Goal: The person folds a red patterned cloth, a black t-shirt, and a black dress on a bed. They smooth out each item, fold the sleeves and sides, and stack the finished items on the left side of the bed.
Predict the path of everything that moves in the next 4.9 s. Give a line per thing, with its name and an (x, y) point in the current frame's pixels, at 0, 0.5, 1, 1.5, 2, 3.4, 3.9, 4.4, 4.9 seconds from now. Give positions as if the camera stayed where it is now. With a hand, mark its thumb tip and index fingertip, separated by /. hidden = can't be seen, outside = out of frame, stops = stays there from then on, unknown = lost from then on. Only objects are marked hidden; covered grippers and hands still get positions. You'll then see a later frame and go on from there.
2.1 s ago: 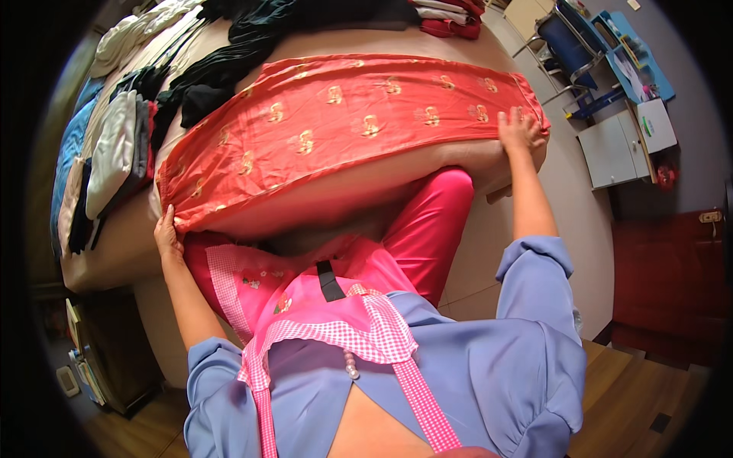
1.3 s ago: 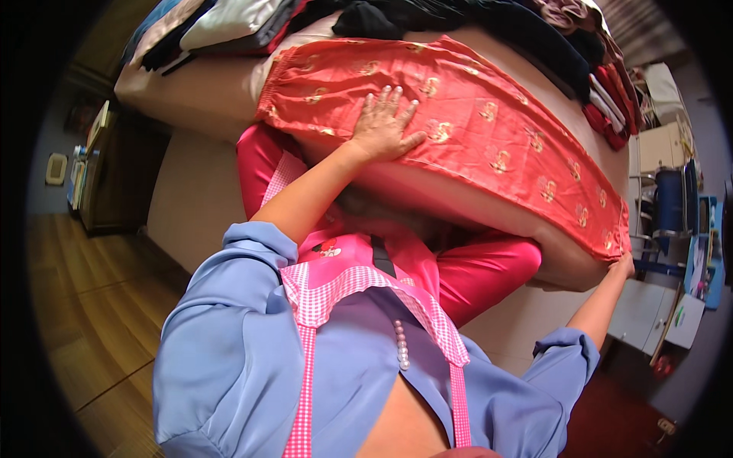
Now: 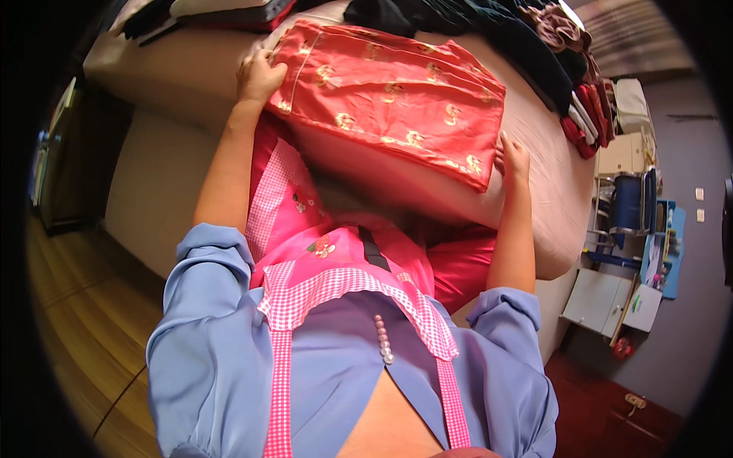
red patterned cloth (pajama pants): (392, 101) (398, 97) (484, 130) stops
left hand: (289, 59)/(269, 55) (306, 58)/(306, 54) (426, 66)/(423, 60) (407, 77)/(399, 76) (395, 74)/(377, 52) (457, 113)/(470, 86) (442, 88)/(440, 61) (439, 91)/(436, 59) (443, 82)/(438, 54)
right hand: (502, 132)/(498, 141) (497, 93)/(495, 88) (568, 154)/(562, 154) (549, 204)/(554, 195) (541, 218)/(544, 211) (527, 145)/(545, 142) (457, 103)/(468, 83) (533, 122)/(548, 119) (478, 134)/(496, 119)

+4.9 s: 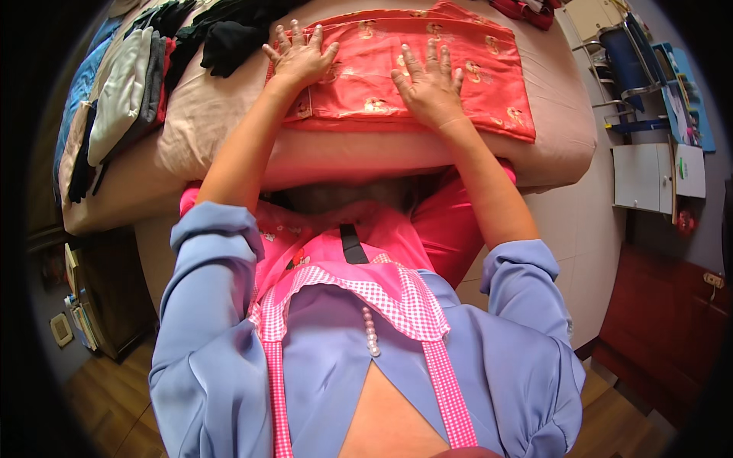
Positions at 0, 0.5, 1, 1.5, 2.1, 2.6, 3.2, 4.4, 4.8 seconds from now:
red patterned cloth (pajama pants): (401, 71) (401, 71) (401, 71) (400, 72) (383, 66) (337, 67) (345, 60) (334, 73) (334, 74)
left hand: (335, 46)/(314, 24) (385, 92)/(360, 62) unknown
right hand: (392, 73)/(406, 45) (408, 92)/(435, 68) (503, 106)/(531, 100) (520, 74)/(512, 70) outside (315, 98)/(316, 84) (375, 117)/(392, 81) (404, 116)/(404, 125) (401, 122)/(400, 129)

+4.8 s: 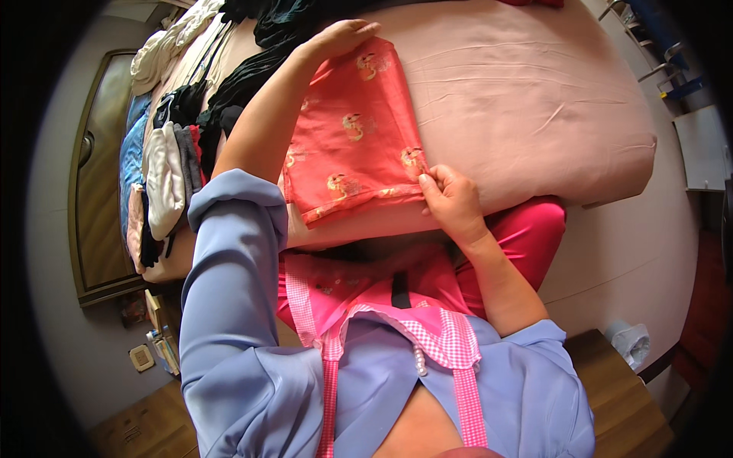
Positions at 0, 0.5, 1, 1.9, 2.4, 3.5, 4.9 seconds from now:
red patterned cloth (pajama pants): (353, 129) (352, 130) (350, 131) (353, 132) (364, 132) (337, 133) (378, 106)
left hand: (378, 28)/(371, 30) (301, 75)/(296, 81) (269, 77)/(262, 83) (308, 134)/(292, 133) (309, 138)/(312, 142) (288, 197)/(290, 187) (357, 139)/(325, 110)
right hand: (422, 177)/(423, 185) (415, 177)/(418, 170) (420, 176)/(421, 168) (312, 103)/(317, 89) (296, 58)/(305, 62) (423, 179)/(400, 168) (418, 44)/(437, 29)

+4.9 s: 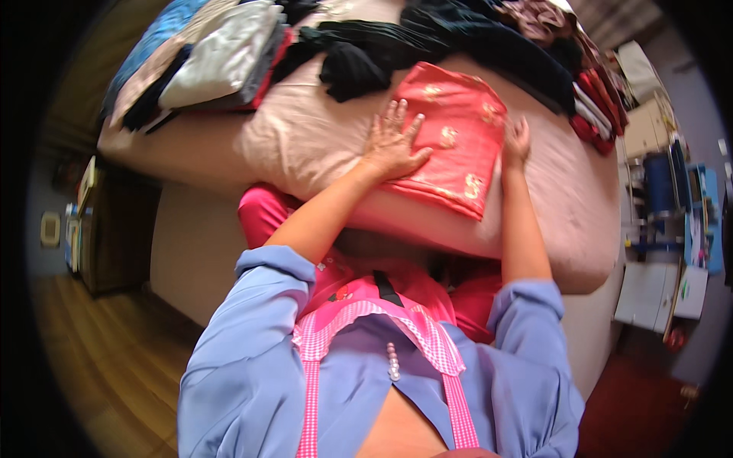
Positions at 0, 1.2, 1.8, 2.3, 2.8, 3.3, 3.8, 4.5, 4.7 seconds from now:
red patterned cloth (pajama pants): (444, 137) (479, 68) (447, 153) (444, 156) (436, 154) (441, 156) (470, 181) (647, 94) (647, 69)
left hand: (429, 152)/(418, 113) (414, 37)/(419, 11) (404, 125)/(390, 124) (406, 119)/(396, 102) (430, 149)/(426, 121) (392, 125)/(376, 110) (417, 135)/(418, 142) (427, 131)/(414, 106) (426, 132)/(416, 107)
right hand: (507, 119)/(519, 116) (544, 97)/(545, 78) (498, 176)/(515, 171) (490, 156)/(506, 143) (436, 155)/(453, 133) (476, 162)/(497, 160) (495, 184)/(483, 177) (659, 96)/(654, 87) (646, 79)/(642, 72)

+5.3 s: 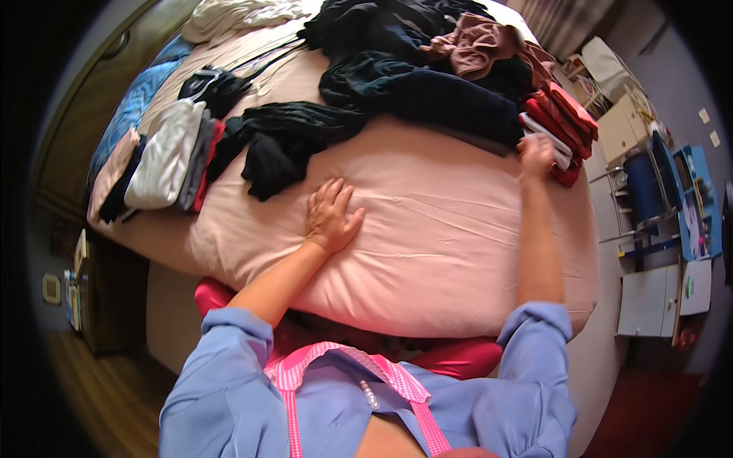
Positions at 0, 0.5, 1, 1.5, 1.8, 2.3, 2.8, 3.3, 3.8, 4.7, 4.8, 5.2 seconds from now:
black t-shirt: (276, 164) (276, 164) (271, 174) (313, 280) (361, 298) (382, 252) (422, 270) (334, 367) (304, 387) (306, 377) (335, 379) (367, 232)
dark green velvet garment: (349, 94) (349, 94) (349, 94) (349, 94) (349, 94) (299, 90) (346, 82) stops
left hand: (358, 212)/(346, 188) (365, 206)/(349, 179) (279, 198)/(274, 184) (335, 359)/(338, 348) (334, 305)/(321, 270) (294, 100)/(296, 106) (397, 240)/(390, 215) (270, 349)/(289, 329) (157, 252)/(151, 258) (156, 259)/(129, 232) (209, 294)/(181, 250) (161, 169)/(172, 167)
right hand: (527, 137)/(524, 137) (370, 225)/(384, 199) (378, 220)/(388, 198) (338, 269)/(358, 249) (406, 276)/(406, 256) (442, 240)/(456, 235) (449, 234)/(462, 228) (445, 354)/(438, 342) (510, 337)/(537, 339) (716, 202)/(706, 184) unknown

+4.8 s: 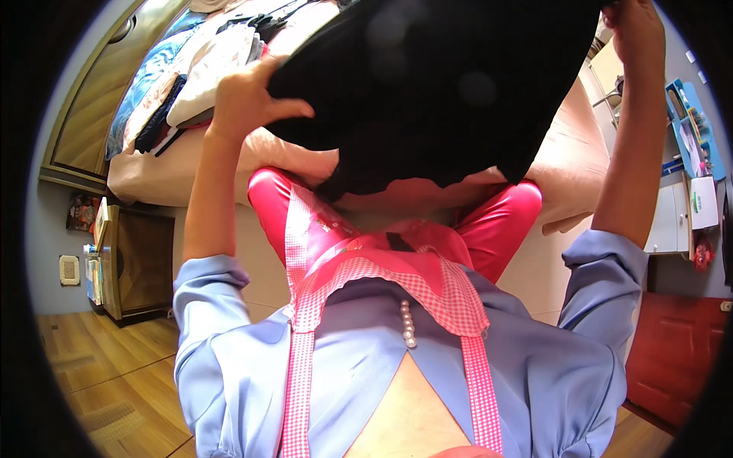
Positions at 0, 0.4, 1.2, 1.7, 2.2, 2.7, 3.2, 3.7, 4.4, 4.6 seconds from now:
black t-shirt: (441, 92) (419, 86) (431, 124) (433, 117) (440, 127) (443, 136) (414, 180) (415, 76) (406, 120) (407, 115)
left hand: (303, 99)/(286, 60) (238, 48)/(244, 53) (288, 141)/(288, 145) (393, 218)/(374, 209) (387, 95)/(367, 80) (357, 89)/(354, 81) (254, 154)/(242, 139) (306, 11)/(302, 4) (348, 42)/(337, 45) (347, 41)/(335, 42)

